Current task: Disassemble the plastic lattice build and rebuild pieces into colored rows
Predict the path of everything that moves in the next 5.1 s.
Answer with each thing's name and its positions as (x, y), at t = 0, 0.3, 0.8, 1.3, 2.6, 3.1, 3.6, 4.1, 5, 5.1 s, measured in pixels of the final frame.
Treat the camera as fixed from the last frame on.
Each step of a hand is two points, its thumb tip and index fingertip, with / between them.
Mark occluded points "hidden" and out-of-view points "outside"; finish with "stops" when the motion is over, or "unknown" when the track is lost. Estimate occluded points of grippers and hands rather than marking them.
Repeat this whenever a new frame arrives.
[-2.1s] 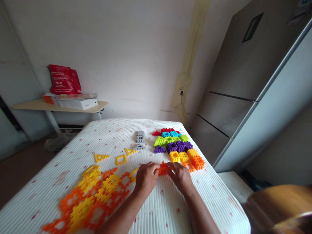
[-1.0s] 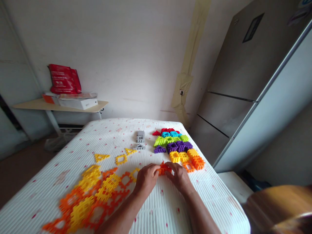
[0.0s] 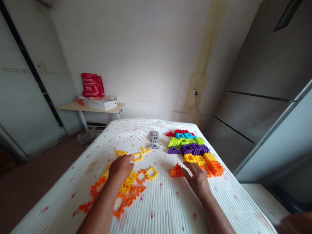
orange lattice triangle: (130, 168) (131, 167) (133, 155) (170, 173) (178, 169) hidden hidden hidden hidden hidden
yellow square lattice tile: (131, 177) (131, 177) (131, 177) (131, 177) (131, 177) (132, 175) (134, 172) (161, 162) (202, 158) (203, 157)
left hand: (133, 164)/(136, 162) (131, 166)/(128, 168) (134, 157)/(136, 153) (167, 169)/(167, 151) (168, 174)/(177, 168) (142, 168)/(148, 164) (135, 172)/(135, 171) (157, 159)/(158, 162) (155, 161)/(157, 160) (155, 161)/(156, 160)
right hand: (185, 169)/(183, 165) (184, 169)/(182, 166) (185, 167)/(182, 165) (174, 177)/(170, 172) (185, 170)/(183, 172) (190, 169)/(188, 168) (186, 170)/(182, 170) (167, 172)/(171, 160) (201, 160)/(201, 158) (203, 161)/(204, 161)

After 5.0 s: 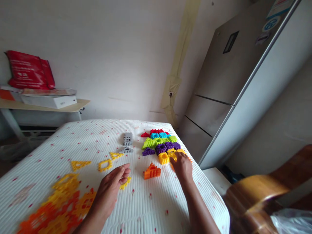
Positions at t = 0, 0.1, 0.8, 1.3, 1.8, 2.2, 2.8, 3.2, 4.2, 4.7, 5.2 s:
yellow square frame piece: (105, 166) (105, 166) (105, 166) (105, 166) (105, 166) (104, 166) (109, 163) (118, 165) (128, 174) (145, 161) (164, 158)
left hand: (125, 168)/(128, 165) (125, 168)/(127, 165) (125, 169)/(127, 166) (124, 169)/(127, 167) (94, 166)/(98, 162) (99, 175)/(105, 169) (109, 170)/(109, 172) (120, 172)/(119, 173) (125, 172)/(123, 168) (125, 171)/(123, 164) (120, 170)/(120, 167)
right hand: (173, 158)/(173, 156) (175, 158)/(175, 158) (174, 159)/(174, 160) (173, 158)/(174, 160) (167, 160)/(165, 161) (165, 162)/(163, 164) (165, 162)/(162, 163) (153, 164)/(150, 163) (128, 185)/(130, 171) (152, 167)/(151, 159) (166, 160)/(168, 155)

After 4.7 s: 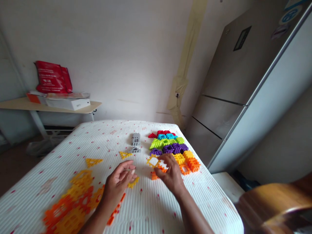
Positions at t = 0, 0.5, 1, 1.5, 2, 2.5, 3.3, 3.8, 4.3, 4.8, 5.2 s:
yellow square frame piece: (154, 161) (172, 159) (170, 159) (170, 159) (170, 159) (170, 159) (170, 159) hidden hidden hidden hidden
yellow square frame piece: (133, 181) (133, 181) (133, 181) (135, 170) (140, 173) (141, 175) (148, 173) (173, 158) (172, 158) stops
left hand: (134, 170)/(132, 163) (130, 168)/(129, 166) (127, 171)/(129, 169) (134, 175)/(136, 167) (134, 169)/(140, 160) (136, 183)/(141, 162) (138, 183)/(140, 160) (138, 177)/(136, 158) stops
right hand: (160, 168)/(159, 159) (174, 161)/(176, 156) (172, 161)/(175, 157) (168, 162)/(166, 160) (141, 187)/(144, 168) (148, 180)/(148, 169) (153, 180)/(152, 167) (175, 161)/(174, 154) (174, 159)/(174, 154) (171, 160)/(174, 154) (171, 161)/(174, 156)

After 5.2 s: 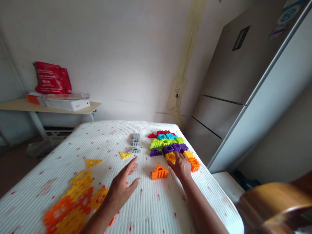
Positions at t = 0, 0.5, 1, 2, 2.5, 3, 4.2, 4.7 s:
yellow lattice triangle: (124, 155) (124, 155) (123, 156) (130, 171) (131, 172) (148, 161) (170, 158) (163, 160)
left hand: (136, 176)/(136, 158) (82, 163)/(85, 157) (87, 169)/(91, 160) (106, 168)/(111, 164) (104, 168)/(106, 166) stops
right hand: (171, 161)/(174, 155) (174, 156)/(175, 153) (133, 163)/(127, 161) (136, 164)/(132, 163) (134, 172)/(132, 170) (152, 163)/(150, 157) (175, 161)/(173, 155) unknown

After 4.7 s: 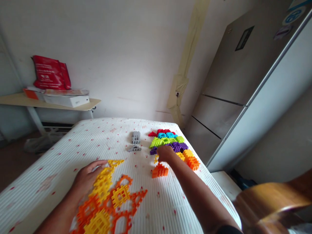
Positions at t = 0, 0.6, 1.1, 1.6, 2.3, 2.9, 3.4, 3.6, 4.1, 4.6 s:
yellow lattice triangle: (164, 158) (156, 161) stops
yellow lattice triangle: (116, 162) (116, 162) (115, 162) (116, 166) (116, 166) (125, 162) (126, 162) (147, 155) (156, 158) (156, 158)
left hand: (105, 165)/(106, 163) (105, 166)/(108, 164) (107, 167)/(110, 157) (106, 167)/(109, 157) (104, 168)/(109, 158) (102, 168)/(107, 158) stops

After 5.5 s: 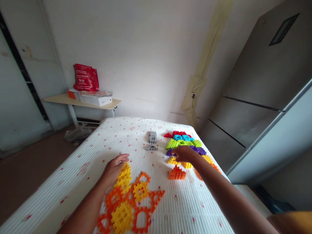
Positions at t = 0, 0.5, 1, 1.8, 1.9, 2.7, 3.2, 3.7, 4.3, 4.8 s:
yellow square window tile: (140, 191) (140, 192) (136, 170) (140, 167) (140, 166) (180, 156) (204, 160) (205, 160) hidden hidden
left hand: (125, 161)/(128, 156) (124, 162)/(127, 158) (134, 166)/(138, 162) (135, 166)/(135, 164) (136, 166)/(134, 164) (130, 159)/(129, 157) (133, 160)/(131, 159) stops
right hand: (178, 159)/(172, 155) (143, 204)/(136, 186) (143, 170)/(140, 174) (141, 175)/(141, 162) (141, 174)/(142, 161) (180, 159)/(182, 150) (201, 165)/(200, 163) (204, 165)/(202, 165) (204, 166)/(201, 168) (203, 166)/(200, 168)

